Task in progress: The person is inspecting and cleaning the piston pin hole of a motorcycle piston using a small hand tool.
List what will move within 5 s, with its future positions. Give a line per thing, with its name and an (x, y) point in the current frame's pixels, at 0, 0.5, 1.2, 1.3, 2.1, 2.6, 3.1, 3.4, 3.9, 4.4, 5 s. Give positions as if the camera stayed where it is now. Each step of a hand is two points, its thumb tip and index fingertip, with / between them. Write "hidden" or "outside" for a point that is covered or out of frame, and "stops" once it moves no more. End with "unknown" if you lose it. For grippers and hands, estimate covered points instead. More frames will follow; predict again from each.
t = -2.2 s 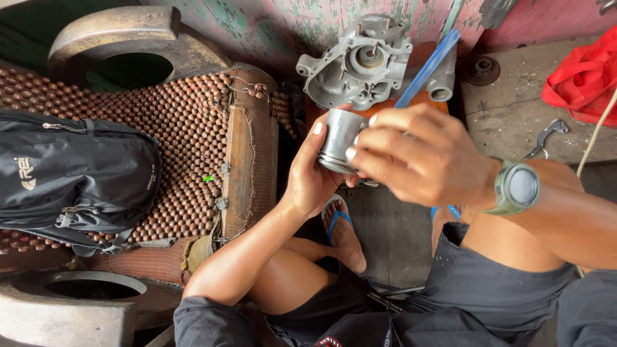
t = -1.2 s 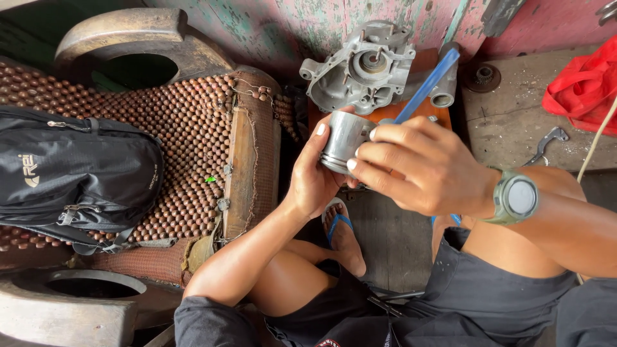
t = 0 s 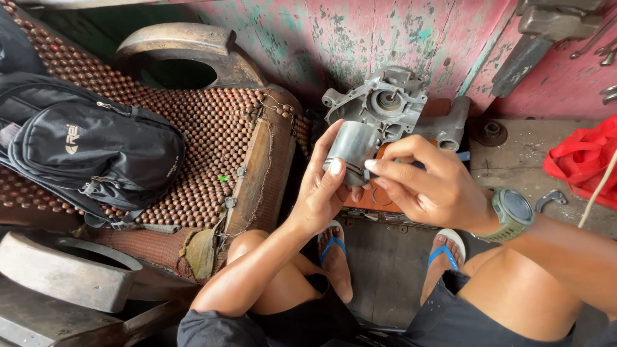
silver motorcycle piston: (352, 151) (372, 153) (383, 168) (374, 165) (357, 162) (355, 165) (364, 177) stops
thin blue-handled blade tool: (420, 164) (436, 160) (454, 174) (442, 169) (409, 168) (417, 161) (426, 177) (421, 183) (418, 175) (414, 183) (412, 191)
left hand: (341, 163)/(344, 124) (366, 169)/(365, 128) (382, 187)/(379, 136) (372, 186)/(370, 135) (357, 181)/(349, 135) (356, 184)/(345, 136) (378, 206)/(353, 141) (382, 209)/(356, 143) (383, 210)/(354, 146) (382, 203)/(353, 146) (369, 203)/(350, 145)
right hand: (384, 180)/(372, 165) (405, 176)/(397, 161) (427, 181)/(412, 170) (413, 175)/(399, 163) (385, 175)/(376, 173) (390, 166)/(380, 163) (397, 184)/(391, 183) (396, 197)/(389, 188) (398, 183)/(386, 178) (391, 186)/(380, 185) (388, 203)/(375, 199)

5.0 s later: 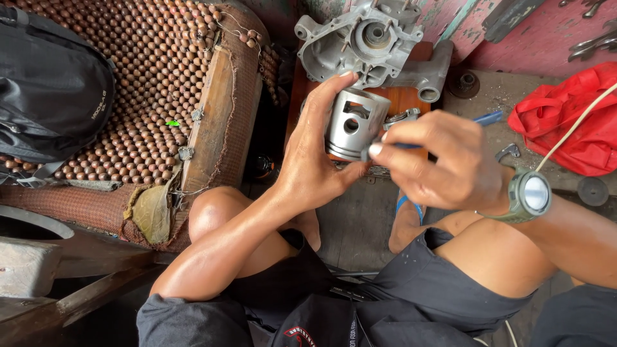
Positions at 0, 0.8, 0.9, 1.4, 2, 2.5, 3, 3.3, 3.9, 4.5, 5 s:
thin blue-handled blade tool: (424, 143) (424, 131) (417, 145) (424, 126) (424, 134) (424, 134) (427, 124) (424, 132) (421, 139) (428, 131) (429, 122)
left hand: (364, 155)/(350, 80) (365, 154)/(340, 78) (368, 154)/(342, 81) (370, 151)/(342, 79) (379, 156)/(341, 79) (377, 154)/(341, 76) (381, 155)/(343, 78) (380, 157)/(345, 76) (374, 158)/(345, 80) (385, 158)/(345, 77) (383, 158)/(346, 77)
right hand: (392, 156)/(377, 151) (394, 136)/(381, 131) (381, 157)/(372, 156) (398, 130)/(384, 127) (387, 145)/(380, 137) (383, 147)/(379, 139) (400, 129)/(387, 128) (392, 141)/(381, 136) (388, 154)/(382, 151) (394, 141)/(384, 134) (404, 126)/(389, 125)

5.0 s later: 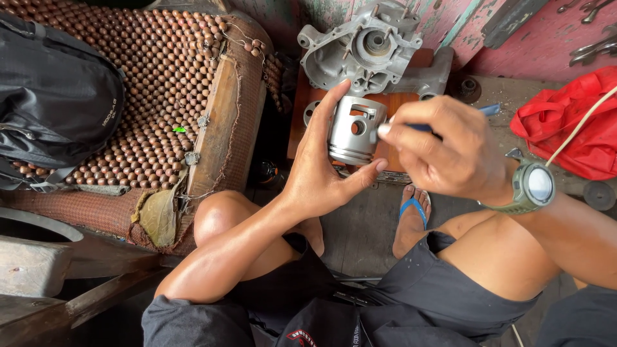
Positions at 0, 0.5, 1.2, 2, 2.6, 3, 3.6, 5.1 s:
thin blue-handled blade tool: (426, 126) (422, 142) (421, 143) (428, 124) (420, 134) (464, 122) (466, 121) (448, 115)
left hand: (382, 162)/(345, 84) (382, 164)/(346, 86) (382, 166)/(346, 87) (382, 165)/(346, 87) (381, 159)/(342, 83) (374, 158)/(344, 87) (375, 160)/(344, 88) (370, 156)/(342, 86)
right hand: (402, 130)/(387, 130) (388, 155)/(381, 150) (387, 154)/(381, 148) (402, 128)/(388, 127) (377, 151)/(375, 142) (388, 148)/(374, 143) stops

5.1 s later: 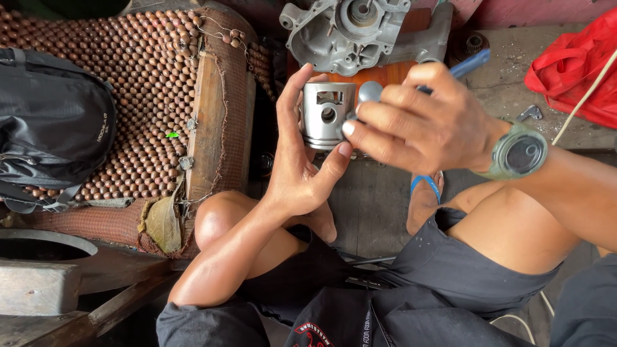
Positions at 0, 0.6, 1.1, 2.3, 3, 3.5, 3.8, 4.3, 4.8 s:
silver motorcycle piston: (329, 115) (327, 113) (326, 113) (318, 112) (316, 114) (317, 115) (318, 119) (316, 127) (318, 120)
thin blue-handled blade tool: (429, 87) (421, 91) (421, 82) (401, 98) (391, 100) (398, 100) (399, 96) (398, 97) (394, 97)
left hand: (347, 144)/(308, 70) (354, 139)/(306, 69) (359, 140)/(301, 69) (342, 140)/(291, 74) (357, 138)/(289, 81) (358, 146)/(292, 85) (357, 152)/(294, 85) (357, 169)/(293, 91) (356, 152)/(293, 80)
right hand: (363, 131)/(349, 125) (364, 134)/(350, 131) (358, 131)/(354, 120) (364, 126)/(356, 125) (372, 115)/(361, 116) (368, 127)/(361, 126) (372, 123)/(366, 120) (376, 142)/(369, 134) (373, 116)/(364, 114)

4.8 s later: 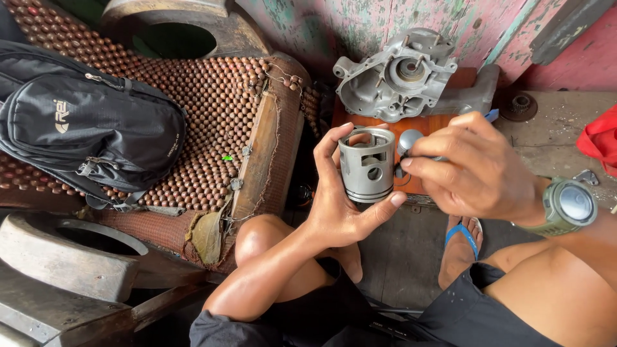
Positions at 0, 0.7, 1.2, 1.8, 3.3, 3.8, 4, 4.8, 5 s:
silver motorcycle piston: (367, 165) (364, 157) (364, 151) (363, 148) (379, 158) (371, 163) (372, 159) (374, 165) (369, 156)
thin blue-handled blade tool: (439, 152) (436, 157) (448, 158) (413, 165) (434, 160) (408, 161) (407, 161) (408, 164) (408, 156)
left hand: (399, 196)/(350, 130) (399, 183)/(347, 122) (385, 171)/(350, 120) (383, 171)/(348, 115) (383, 176)/(356, 131) (377, 171)/(360, 145) (363, 174)/(363, 137) (389, 177)/(365, 148) (394, 183)/(357, 132)
right hand: (417, 166)/(409, 164) (418, 173)/(412, 163) (417, 164)/(406, 155) (419, 157)/(416, 157) (423, 171)/(407, 154) (412, 171)/(401, 152) (408, 171)/(399, 163) (410, 175)/(406, 174) (418, 157)/(411, 143)

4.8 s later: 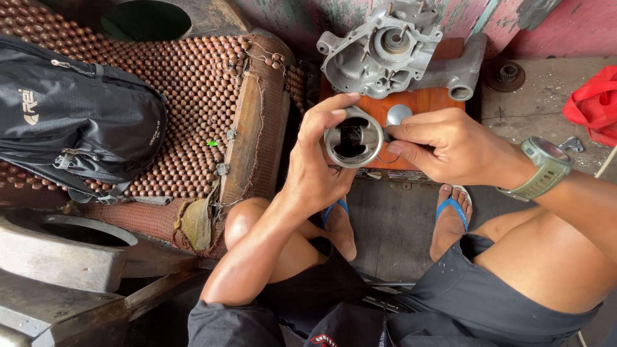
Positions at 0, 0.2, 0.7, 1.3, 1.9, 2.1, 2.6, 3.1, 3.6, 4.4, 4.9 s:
left hand: (369, 149)/(342, 120) (374, 156)/(333, 103) (370, 154)/(331, 103) (376, 154)/(347, 101) (369, 156)/(352, 104) (374, 158)/(352, 103) (370, 152)/(354, 105) (368, 151)/(356, 107) (376, 160)/(354, 105) (368, 151)/(361, 109) (373, 155)/(359, 107)
right hand: (391, 148)/(388, 146) (399, 128)/(392, 114) (394, 132)/(390, 120) (393, 145)/(386, 133) (399, 138)/(384, 122) (396, 141)/(399, 140) (395, 143)/(411, 148) (390, 145)/(404, 143) (392, 140)/(403, 142) (391, 139)/(411, 143) (392, 142)/(405, 141)

